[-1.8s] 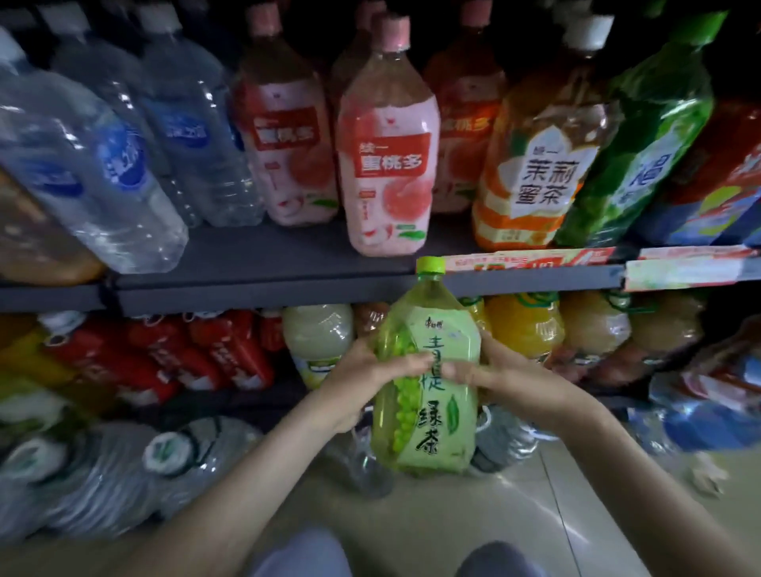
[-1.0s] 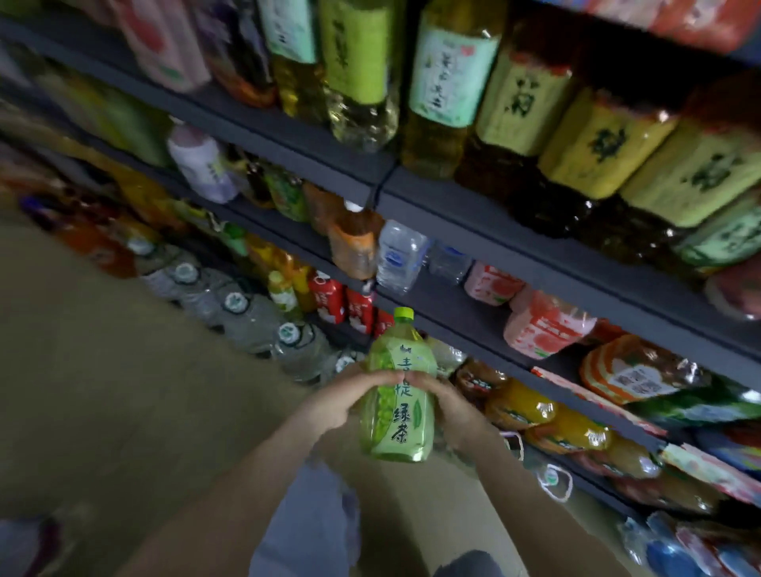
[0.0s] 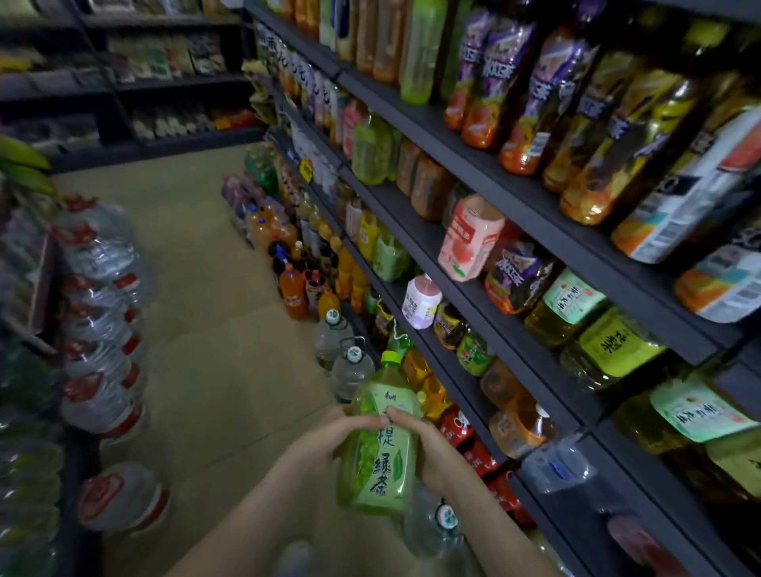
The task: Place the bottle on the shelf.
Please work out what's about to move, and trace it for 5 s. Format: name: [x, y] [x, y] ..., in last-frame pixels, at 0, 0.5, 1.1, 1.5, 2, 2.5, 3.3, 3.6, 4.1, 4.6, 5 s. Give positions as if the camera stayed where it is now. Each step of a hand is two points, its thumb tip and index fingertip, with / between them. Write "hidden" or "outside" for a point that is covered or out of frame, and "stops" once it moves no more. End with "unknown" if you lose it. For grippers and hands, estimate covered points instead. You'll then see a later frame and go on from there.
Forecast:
green grape tea bottle with green cap: [380, 440] [307, 310] [348, 264] [353, 274] [382, 268] [396, 273] [400, 268] [399, 270] [399, 270] hidden hidden
left hand: [394, 430]/[390, 423] [316, 319]/[324, 295] [351, 260]/[359, 265] [356, 270]/[364, 270] [376, 270]/[379, 257] [387, 276]/[388, 264] [386, 288]/[393, 269] [378, 317]/[388, 318] [425, 404]/[437, 414] outside outside
right hand: [377, 415]/[378, 418] [306, 316]/[326, 315] [352, 267]/[362, 269] [355, 278]/[366, 280] [374, 278]/[402, 267] [392, 287]/[413, 275] [391, 287]/[413, 267] [377, 321]/[386, 314] [420, 414]/[424, 397] outside outside

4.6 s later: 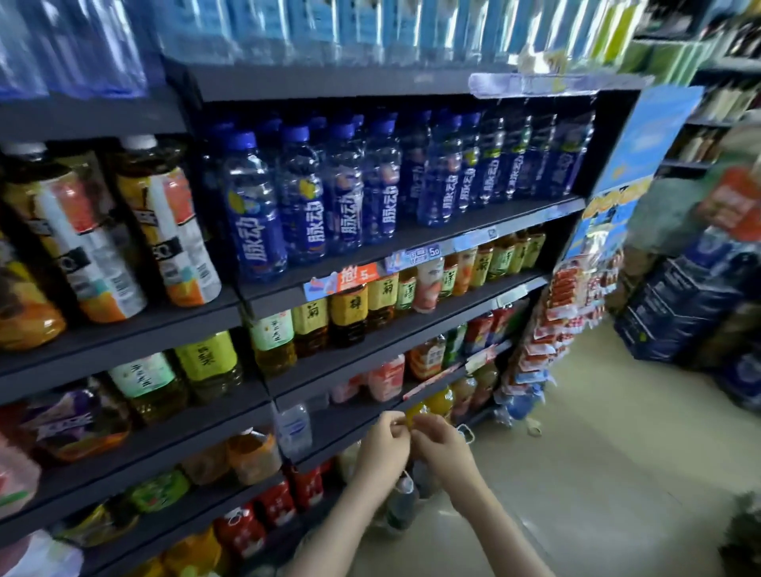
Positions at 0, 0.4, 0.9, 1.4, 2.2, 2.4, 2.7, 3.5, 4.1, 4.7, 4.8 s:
small white and pink juice bottle: [428, 285] [428, 285] [432, 283] [422, 286] [462, 286] [497, 277] [516, 268] [527, 263] [486, 259] stops
small yellow chrysanthemum tea bottle: [482, 264] [482, 264] [482, 264] [482, 264] [482, 264] [482, 264] [482, 264] [492, 255] [488, 278] [474, 303] [467, 309]
left hand: [404, 426]/[410, 416] [427, 331]/[424, 325] [451, 285]/[434, 282] [445, 279]/[420, 278] [467, 301]/[451, 287] [493, 292]/[483, 274] [483, 269]/[467, 263] [505, 249]/[487, 243] [509, 269]/[480, 260] [491, 277]/[465, 274] [484, 282]/[459, 282]
right hand: [413, 438]/[406, 423] [461, 338]/[463, 328] [463, 295]/[462, 290] [462, 295]/[457, 289] [462, 295]/[466, 284] [493, 284]/[496, 274] [514, 276]/[519, 265] [524, 271]/[531, 260] [487, 263]/[489, 250] [483, 314]/[472, 290] [472, 317]/[464, 294]

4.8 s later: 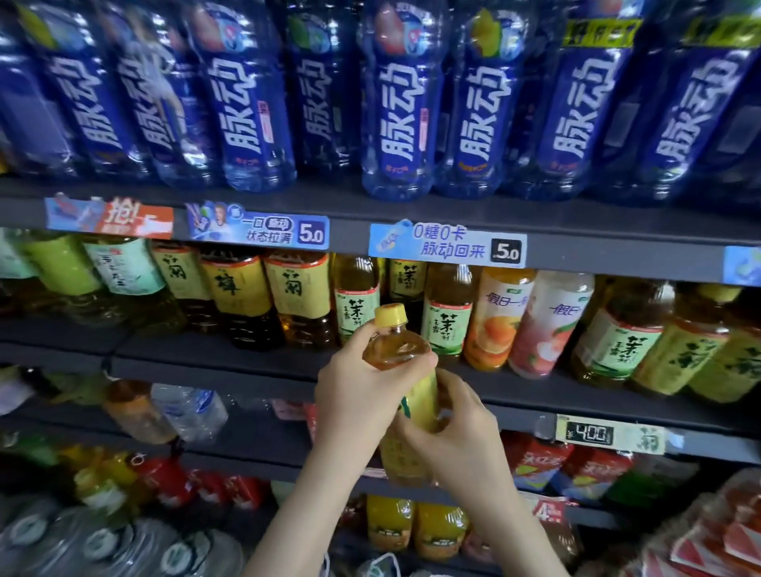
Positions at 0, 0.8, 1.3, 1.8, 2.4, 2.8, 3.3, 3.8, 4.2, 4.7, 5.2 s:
small yellow chrysanthemum tea bottle: [404, 395] [463, 395] outside outside [618, 344] stops
small jasmine tea bottle with white cap: [621, 333] [621, 333] [621, 333] [625, 351] [568, 356] [527, 363] [369, 343] [398, 318] [396, 314] [393, 309] [397, 308]
left hand: [434, 356]/[401, 330] [457, 388]/[462, 355] [660, 378]/[601, 335] [664, 369]/[596, 337] [612, 388]/[535, 350] [567, 400]/[496, 355] [343, 370]/[339, 321] [363, 368]/[356, 330] [357, 352]/[353, 322] [367, 363]/[371, 332] [367, 366]/[375, 327]
right hand: [386, 415]/[421, 363] [458, 397]/[453, 389] outside [734, 417]/outside [607, 364]/[641, 338] [574, 404]/[573, 377] [328, 371]/[367, 356] [366, 332]/[424, 316] [386, 331]/[426, 312] [394, 350]/[417, 328] [399, 368]/[417, 335]

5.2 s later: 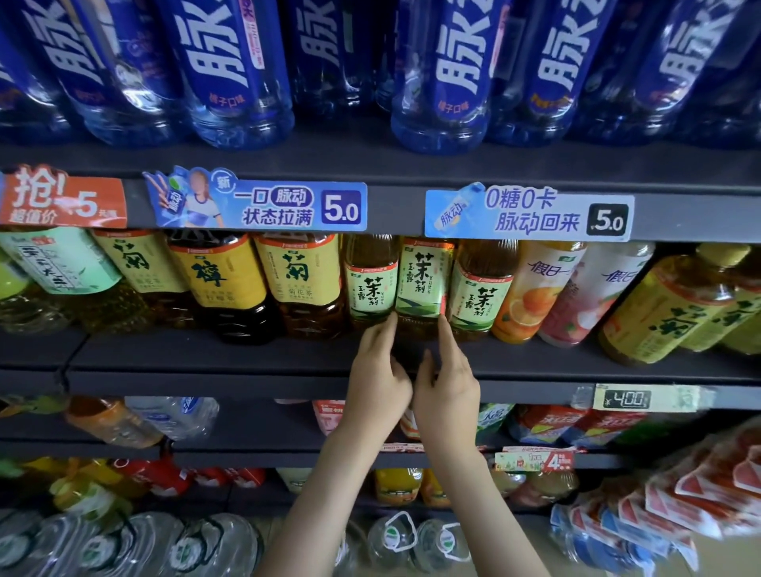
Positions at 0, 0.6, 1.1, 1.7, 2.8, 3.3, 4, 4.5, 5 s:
large tea bottle with mint-green label: [71, 274] [71, 274] [71, 274] [71, 274] [91, 278] [61, 277] [45, 289] outside outside
left hand: [388, 353]/[392, 306] [385, 363]/[398, 326] [396, 354]/[402, 315] [215, 352]/[187, 325] outside outside [2, 293]/outside outside outside
right hand: [427, 352]/[443, 313] [438, 375]/[434, 349] [428, 354]/[432, 323] [279, 362]/[324, 316] [55, 287]/[128, 273] [30, 300]/[92, 282] [14, 312]/[90, 288] outside outside

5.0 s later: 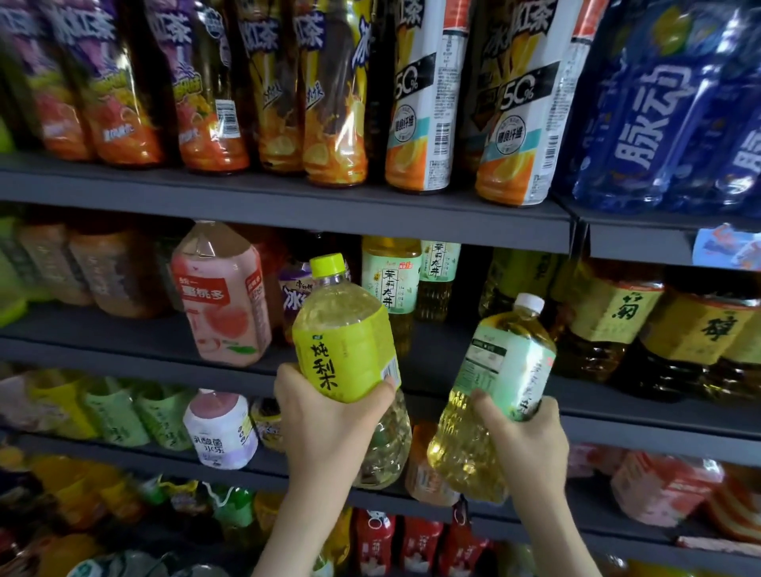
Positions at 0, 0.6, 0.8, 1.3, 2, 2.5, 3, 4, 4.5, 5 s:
large tea bottle with mint-green label: [493, 399] [445, 303] [449, 302] [448, 313] stops
large pear drink bottle with lime-yellow label: [351, 366] [363, 352] [390, 353] [562, 348] [560, 331] [552, 317] [599, 315] stops
large dark lemon tea bottle with yellow label: [687, 337] [687, 337] [687, 337] [687, 337] [687, 337] [687, 337] [687, 337] [732, 342] [689, 399] [712, 409]
large chrysanthemum tea bottle with pale yellow label: [740, 345] [740, 345] [740, 345] [740, 345] [740, 345] [740, 345] [740, 345] [740, 345] [753, 331] [740, 330]
left hand: [392, 380]/[329, 369] [408, 363]/[334, 356] [438, 367]/[363, 363] [602, 393]/[521, 357] [592, 335]/[524, 321] [585, 346]/[514, 312] [692, 369]/[639, 339] outside/[672, 339] [686, 388]/[625, 394] [726, 386]/[641, 383]
right hand: [478, 389]/[513, 401] [410, 318]/[467, 314] [421, 332]/[469, 321] [607, 355]/[587, 345] [604, 342]/[594, 316] [616, 374]/[644, 341] [750, 385]/outside outside [705, 330]/outside [704, 348]/outside

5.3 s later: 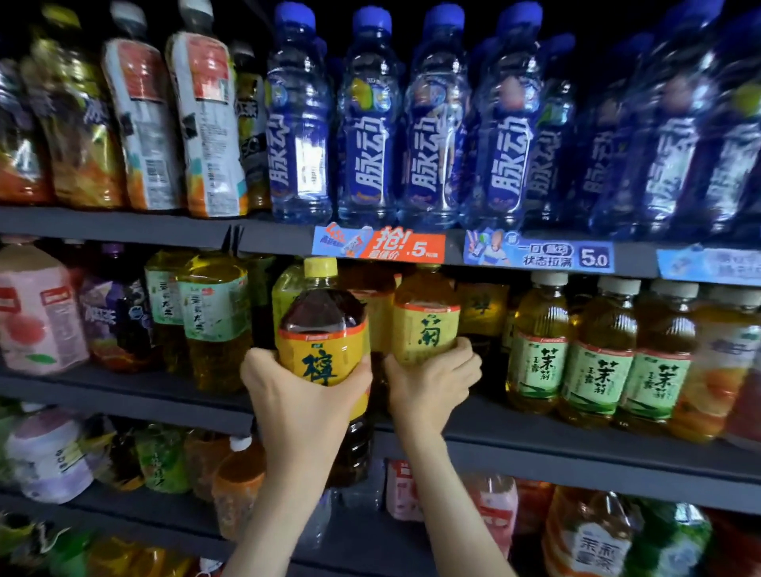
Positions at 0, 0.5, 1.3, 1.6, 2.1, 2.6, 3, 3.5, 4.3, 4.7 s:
large dark lemon tea bottle with yellow label: [325, 363] [521, 356] [524, 323] [522, 327] [498, 338] [451, 313] hidden hidden hidden hidden
large chrysanthemum tea bottle with pale yellow label: [424, 333] [420, 351] [420, 351] [420, 351] [420, 351] [420, 351] [420, 351] hidden hidden hidden
left hand: [371, 362]/[293, 357] [572, 389]/[473, 362] [558, 343]/[480, 328] [546, 344]/[474, 332] [442, 373]/[421, 352] [100, 409]/[90, 397] outside outside outside [63, 322]/[4, 282]
right hand: [375, 362]/[448, 342] [549, 366]/[535, 345] [554, 349]/[544, 324] [530, 403]/[536, 353] [480, 407]/[529, 368] [181, 409]/[220, 388] outside outside/[37, 306] [58, 323]/[115, 318] [81, 297]/[137, 289]

